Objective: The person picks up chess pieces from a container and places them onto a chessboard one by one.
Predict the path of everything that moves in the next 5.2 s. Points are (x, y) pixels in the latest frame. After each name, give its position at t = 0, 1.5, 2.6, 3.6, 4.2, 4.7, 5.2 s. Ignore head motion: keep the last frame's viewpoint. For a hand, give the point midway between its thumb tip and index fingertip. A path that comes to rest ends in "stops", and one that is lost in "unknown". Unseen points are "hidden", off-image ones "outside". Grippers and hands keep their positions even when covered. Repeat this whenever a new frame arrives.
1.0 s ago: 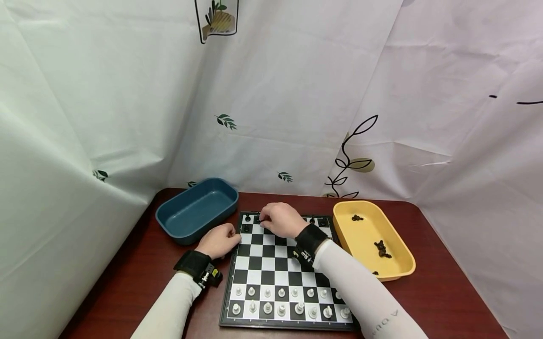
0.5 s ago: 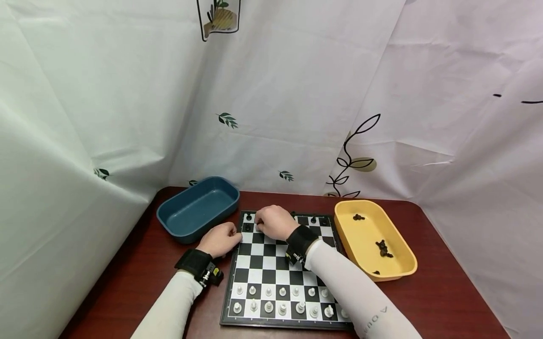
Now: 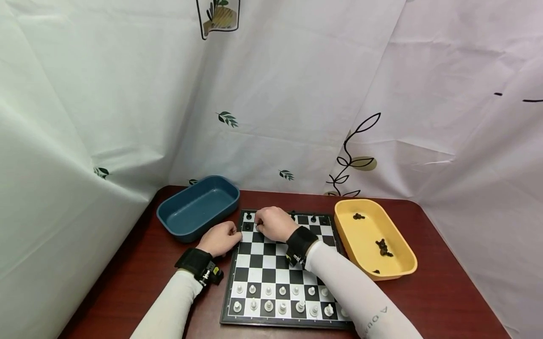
black chess pawn: (361, 217) hidden (360, 218) hidden (362, 231) (364, 220) (345, 206)
right hand: (257, 228) (354, 206) (359, 226) (365, 233) (368, 236) (366, 222) (349, 209)

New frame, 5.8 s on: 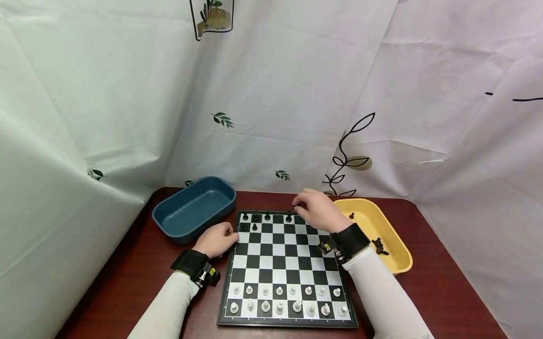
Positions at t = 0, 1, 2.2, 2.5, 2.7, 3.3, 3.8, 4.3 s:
black chess pawn: (294, 208) (267, 225) stops
right hand: (296, 209) (267, 227) (273, 222) (296, 212) (318, 208) (353, 211) (350, 218) (349, 227)

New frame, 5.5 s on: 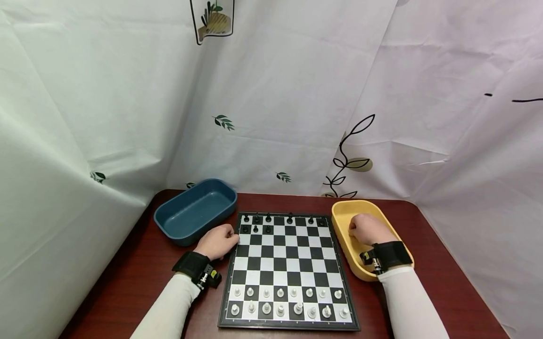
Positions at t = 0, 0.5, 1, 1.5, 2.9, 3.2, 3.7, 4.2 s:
black chess pawn: (351, 235) (350, 221) (322, 213) (295, 218) (278, 229) stops
right hand: (357, 235) (354, 224) (327, 213) (298, 219) (278, 232) (277, 232) (289, 226) (342, 218)

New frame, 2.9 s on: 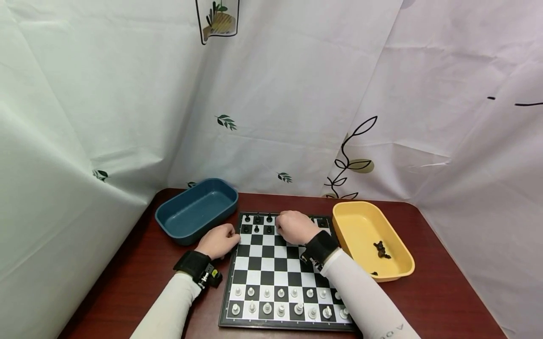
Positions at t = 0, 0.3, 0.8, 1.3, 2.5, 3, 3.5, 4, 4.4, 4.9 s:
black chess pawn: hidden hidden hidden hidden hidden hidden hidden (362, 237) (364, 233) (361, 223)
right hand: (279, 232) (278, 233) (290, 226) (343, 219) (379, 242) (381, 243) (376, 246) (373, 244) (371, 238) (364, 225)

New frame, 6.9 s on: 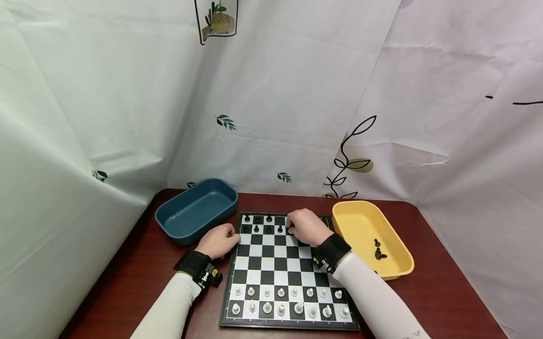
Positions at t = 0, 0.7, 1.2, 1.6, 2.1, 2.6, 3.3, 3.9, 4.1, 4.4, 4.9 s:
right hand: (290, 232) (291, 231) (307, 226) (340, 218) (371, 225) (384, 238) (383, 240) (383, 244) (382, 243) stops

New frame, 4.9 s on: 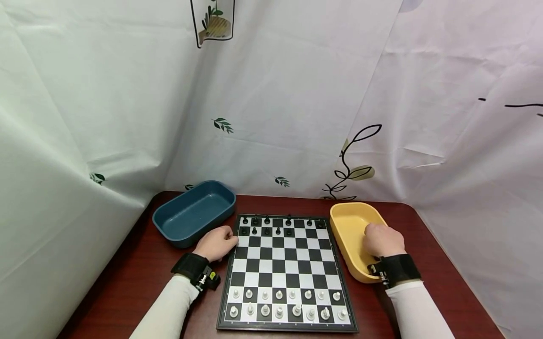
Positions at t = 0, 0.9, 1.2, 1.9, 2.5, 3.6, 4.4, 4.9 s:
black chess pawn: hidden (361, 229) (357, 224) (322, 216) (303, 226) (300, 231) stops
right hand: (375, 243) (366, 231) (361, 225) (326, 217) (305, 229) (300, 234) (339, 221) (360, 229)

